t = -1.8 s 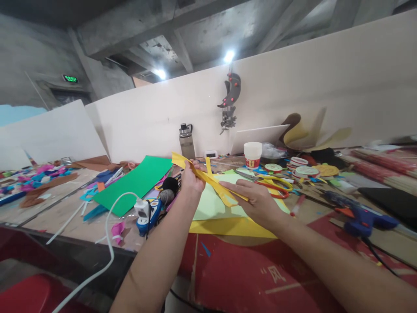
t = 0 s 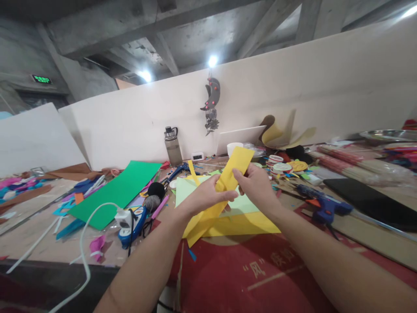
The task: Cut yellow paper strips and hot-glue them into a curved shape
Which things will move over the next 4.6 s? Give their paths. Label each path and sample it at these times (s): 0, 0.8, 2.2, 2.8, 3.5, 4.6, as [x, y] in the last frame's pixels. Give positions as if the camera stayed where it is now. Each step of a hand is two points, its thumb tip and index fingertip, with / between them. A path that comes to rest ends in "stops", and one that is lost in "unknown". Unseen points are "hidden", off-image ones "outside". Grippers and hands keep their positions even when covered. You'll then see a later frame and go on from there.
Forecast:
wide folded yellow paper strip: [222, 191] [220, 192] [232, 192] [238, 175] [244, 184] [194, 179]
left hand: [239, 194]/[234, 186] [232, 187]/[234, 191] [243, 191]/[243, 188] [237, 197]/[235, 197] [240, 200]/[238, 196] [192, 168]/[194, 170]
right hand: [234, 169]/[235, 176] [234, 163]/[234, 161] [233, 164]/[232, 170] [249, 155]/[250, 160] [261, 146]/[258, 148] [217, 190]/[204, 185]

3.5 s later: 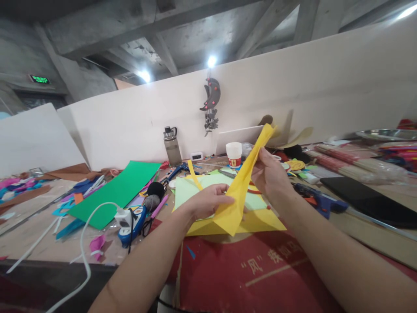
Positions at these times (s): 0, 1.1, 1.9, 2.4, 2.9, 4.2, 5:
wide folded yellow paper strip: [242, 183] [193, 178] [213, 175] [227, 180] [227, 184] [217, 190] [221, 175]
left hand: [238, 198]/[236, 194] [191, 167]/[193, 169] [219, 185]/[225, 185] [234, 188]/[236, 191] [232, 185]/[235, 193] [230, 182]/[235, 184] [220, 179]/[222, 187]
right hand: [259, 146]/[256, 148] [216, 189]/[203, 184] [226, 171]/[219, 163] [229, 165]/[227, 165] [233, 161]/[232, 166] [245, 155]/[239, 158] [237, 160]/[241, 163]

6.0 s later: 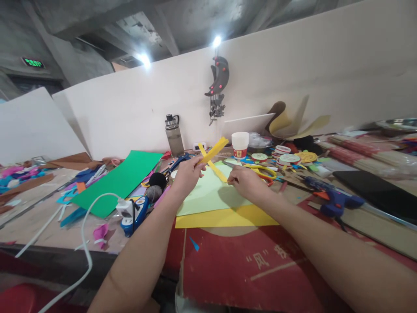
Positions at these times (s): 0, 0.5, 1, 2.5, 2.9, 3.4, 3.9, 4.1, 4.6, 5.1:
wide folded yellow paper strip: [205, 160] [210, 167] [229, 171] [216, 174] [201, 182] [198, 187] [207, 184] [205, 185] [201, 194] [208, 203]
narrow yellow paper strip: [214, 168] [222, 164] [236, 154] [228, 162] [226, 162] [226, 164] [229, 162] [228, 163] [226, 164] [223, 155]
left hand: [203, 164]/[208, 164] [204, 171]/[208, 174] [219, 176]/[219, 181] [209, 175]/[217, 177] [208, 174]/[217, 169] [208, 183]/[219, 181] [207, 181]/[215, 181] [207, 181]/[216, 179] [217, 190]/[218, 188] [215, 168]/[216, 175]
right hand: [234, 180]/[229, 185] [238, 180]/[228, 179] [234, 160]/[233, 166] [229, 168]/[229, 161] [231, 167]/[231, 161] [236, 177]/[233, 180] [233, 173]/[231, 176] [236, 170]/[232, 174] [238, 171]/[235, 171] [237, 169]/[230, 168]

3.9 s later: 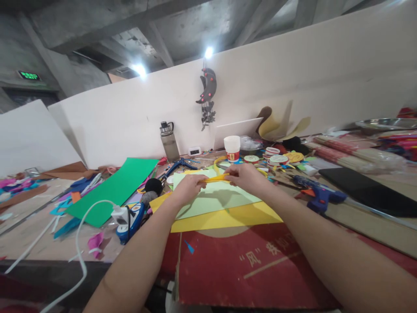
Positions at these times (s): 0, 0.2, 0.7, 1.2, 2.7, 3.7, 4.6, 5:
wide folded yellow paper strip: [195, 186] [194, 186] [192, 197] [199, 204] stops
narrow yellow paper strip: [217, 165] [216, 165] [217, 167] [213, 159] [220, 164] [225, 169] [214, 163] [212, 161]
left hand: [202, 184]/[209, 185] [201, 185]/[211, 182] [211, 193]/[213, 192] [209, 172]/[210, 179] [220, 175]/[223, 183] [220, 175]/[221, 181] [204, 166]/[208, 163] [208, 164]/[207, 162]
right hand: [225, 176]/[224, 178] [229, 173]/[225, 176] [231, 174]/[229, 174] [230, 172]/[223, 171] [221, 173]/[222, 173] [221, 171]/[225, 168] [222, 163]/[217, 172] [218, 172]/[216, 175]

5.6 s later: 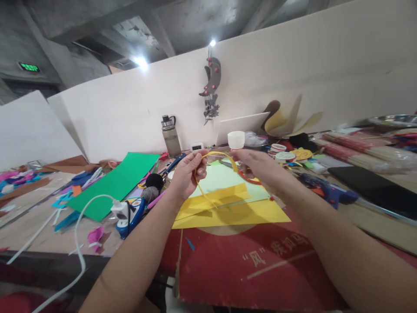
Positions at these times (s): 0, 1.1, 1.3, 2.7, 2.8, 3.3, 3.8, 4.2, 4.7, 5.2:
narrow yellow paper strip: [216, 153] [220, 148] [220, 148] [220, 154] [220, 154] [218, 154] [199, 153] [198, 161] [208, 170] [213, 169]
left hand: [204, 155]/[208, 152] [219, 169]/[220, 167] [218, 168]/[219, 168] [214, 167]/[214, 163] [213, 166]/[213, 162] [210, 165]/[209, 163] [195, 163]/[194, 163] [197, 169]/[196, 168] [210, 175]/[205, 182] [213, 191]/[215, 193]
right hand: [237, 151]/[232, 157] [225, 162]/[222, 161] [224, 163]/[222, 161] [231, 156]/[229, 162] [231, 156]/[228, 163] [224, 164]/[225, 165] [226, 166]/[223, 168] [222, 180]/[223, 181] [231, 187]/[225, 189] [231, 169]/[231, 174]

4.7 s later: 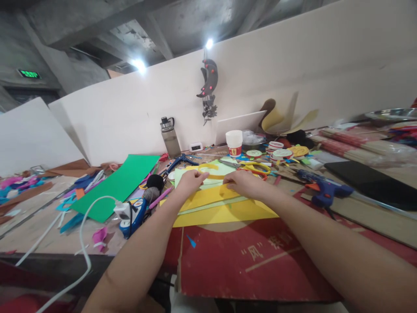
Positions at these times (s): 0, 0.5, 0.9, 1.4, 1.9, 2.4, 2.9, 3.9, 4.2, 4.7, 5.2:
wide folded yellow paper strip: [202, 197] [201, 193] [200, 194] [207, 173] [213, 165] [211, 164] [214, 159] [221, 157] [224, 157] [229, 149] [228, 150]
left hand: [208, 174]/[204, 181] [212, 190]/[214, 192] [217, 193]/[226, 191] [207, 176]/[214, 172] [219, 179]/[221, 180] [217, 177]/[217, 186] [211, 180]/[206, 187] [215, 177]/[214, 188] [211, 182]/[209, 189] [209, 181]/[203, 183] [211, 183]/[205, 183]
right hand: [229, 185]/[224, 187] [228, 168]/[229, 173] [235, 170]/[235, 175] [229, 161]/[225, 163] [223, 166]/[225, 162] [222, 166]/[224, 165] [234, 153]/[242, 157] [223, 164]/[232, 173] [226, 163]/[234, 170] [235, 154]/[243, 162] [236, 156]/[242, 161]

